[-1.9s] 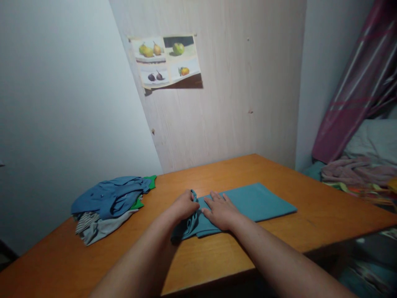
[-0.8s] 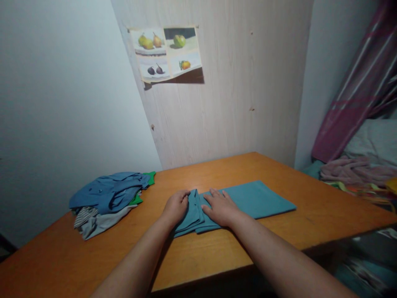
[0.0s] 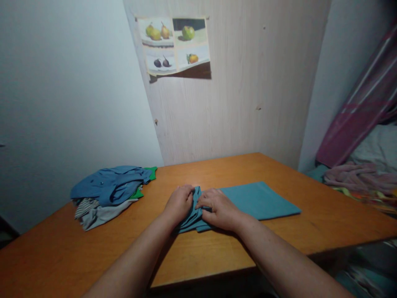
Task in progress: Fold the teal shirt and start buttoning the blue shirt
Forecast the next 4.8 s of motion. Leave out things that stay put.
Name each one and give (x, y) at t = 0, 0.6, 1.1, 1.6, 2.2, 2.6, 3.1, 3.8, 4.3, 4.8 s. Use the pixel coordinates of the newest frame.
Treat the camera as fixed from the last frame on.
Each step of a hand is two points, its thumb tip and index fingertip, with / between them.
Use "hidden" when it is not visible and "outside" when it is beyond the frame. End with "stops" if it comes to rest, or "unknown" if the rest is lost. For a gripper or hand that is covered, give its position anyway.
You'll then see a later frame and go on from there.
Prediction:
teal shirt: (236, 204) (243, 202) (244, 203) (244, 201) (241, 202) (240, 202) (219, 210) (221, 206) (223, 207) (226, 206)
left hand: (193, 193)/(198, 194) (201, 202)/(201, 195) (206, 205)/(204, 195) (206, 202)/(206, 199) (211, 210)/(207, 198) (210, 209)/(206, 198) (212, 210)/(210, 199) (210, 210)/(209, 199) unknown
right hand: (204, 213)/(195, 210) (213, 187)/(214, 194) (213, 188)/(214, 195) (215, 188)/(216, 195) (210, 203)/(213, 191) (209, 202)/(213, 191) (216, 200)/(223, 190) (228, 196)/(234, 186) (238, 192)/(242, 185) (270, 191)/(279, 192)

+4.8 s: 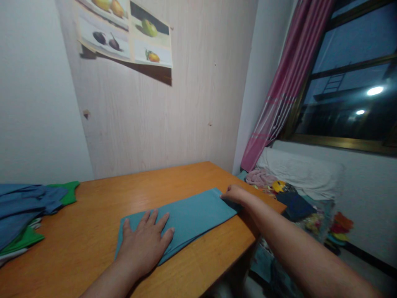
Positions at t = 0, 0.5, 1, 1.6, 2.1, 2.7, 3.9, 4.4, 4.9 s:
teal shirt: (184, 220) (184, 220) (184, 219) (183, 220) (182, 220) (180, 223) (178, 222) (178, 225) (176, 227)
right hand: (221, 197)/(227, 197) (220, 200)/(222, 201) (212, 197)/(212, 196) (221, 192)/(224, 196) (221, 200)/(223, 199) (205, 200)/(203, 199) (192, 193)/(193, 199) (185, 208)/(184, 198) (179, 213)/(177, 203)

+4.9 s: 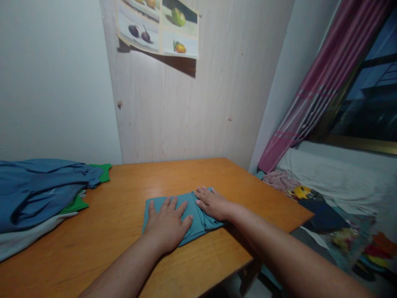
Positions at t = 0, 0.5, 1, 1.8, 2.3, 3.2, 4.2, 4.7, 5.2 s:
teal shirt: (194, 215) (193, 214) (193, 213) (192, 214) (194, 213) (201, 206) (208, 211) (191, 200) (205, 207)
right hand: (196, 203)/(194, 193) (202, 190)/(198, 188) (221, 202)/(214, 195) (212, 211)/(204, 207) (231, 191)/(220, 197) (216, 215)/(217, 217) (223, 203)/(220, 209) (227, 201)/(223, 206) (217, 215)/(215, 219)

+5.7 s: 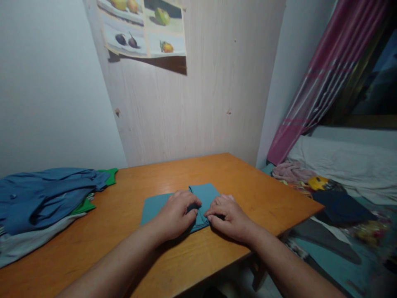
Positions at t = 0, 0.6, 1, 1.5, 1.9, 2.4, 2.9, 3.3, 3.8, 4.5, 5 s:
teal shirt: (198, 209) (189, 198) (180, 200) (179, 215) (180, 215) (180, 215) (180, 215) (182, 215) (179, 216) (181, 216) (185, 217)
left hand: (194, 213)/(201, 209) (196, 222)/(204, 218) (197, 225)/(204, 224) (158, 181)/(160, 187) (156, 188)/(156, 192) (161, 195)/(160, 195) (162, 198)/(162, 194) (162, 200)/(163, 198) (165, 196)/(164, 196) (164, 191)/(167, 187) (176, 204)/(179, 199)
right hand: (211, 218)/(206, 219) (219, 184)/(215, 192) (193, 199)/(191, 191) (185, 206)/(191, 192) (184, 208)/(191, 193) (184, 204)/(190, 189) (180, 206)/(188, 193) (186, 186)/(186, 189) (174, 192)/(179, 194) (178, 205)/(181, 200) (183, 201)/(184, 191)

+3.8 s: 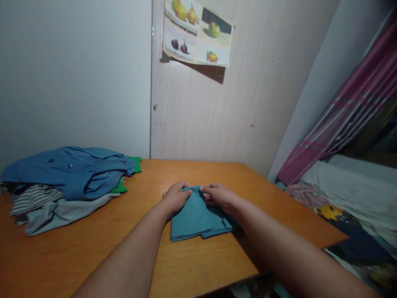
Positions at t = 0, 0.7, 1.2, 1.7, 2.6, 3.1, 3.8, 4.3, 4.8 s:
teal shirt: (203, 214) (206, 215) (208, 217) (210, 208) (215, 211) (216, 209) (192, 204) (193, 205) (195, 211)
left hand: (190, 192)/(188, 192) (192, 187)/(193, 184) (202, 202)/(203, 199) (207, 208)/(206, 200) (216, 214)/(206, 198) (216, 214)/(206, 198) (189, 184)/(192, 185) (186, 185)/(186, 186) (185, 191)/(187, 189)
right hand: (200, 190)/(205, 193) (203, 204)/(207, 200) (208, 201)/(207, 191) (208, 219)/(209, 224) (244, 214)/(252, 219) (242, 201)/(245, 201) (200, 211)/(196, 207) (187, 235)/(180, 230) (222, 226)/(217, 213)

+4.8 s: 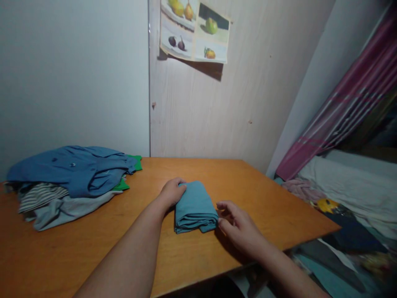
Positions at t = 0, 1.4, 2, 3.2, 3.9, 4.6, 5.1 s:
teal shirt: (195, 206) (212, 204) (209, 208) (214, 204) (218, 208) stops
left hand: (185, 188)/(187, 186) (186, 193)/(185, 197) (194, 202)/(198, 196) (210, 195)/(210, 188) (218, 215)/(207, 190) unknown
right hand: (222, 219)/(216, 207) (213, 215)/(207, 206) (216, 208)/(210, 201) (215, 235)/(206, 211) (244, 210)/(239, 214) (230, 195)/(226, 189) (229, 196)/(224, 191)

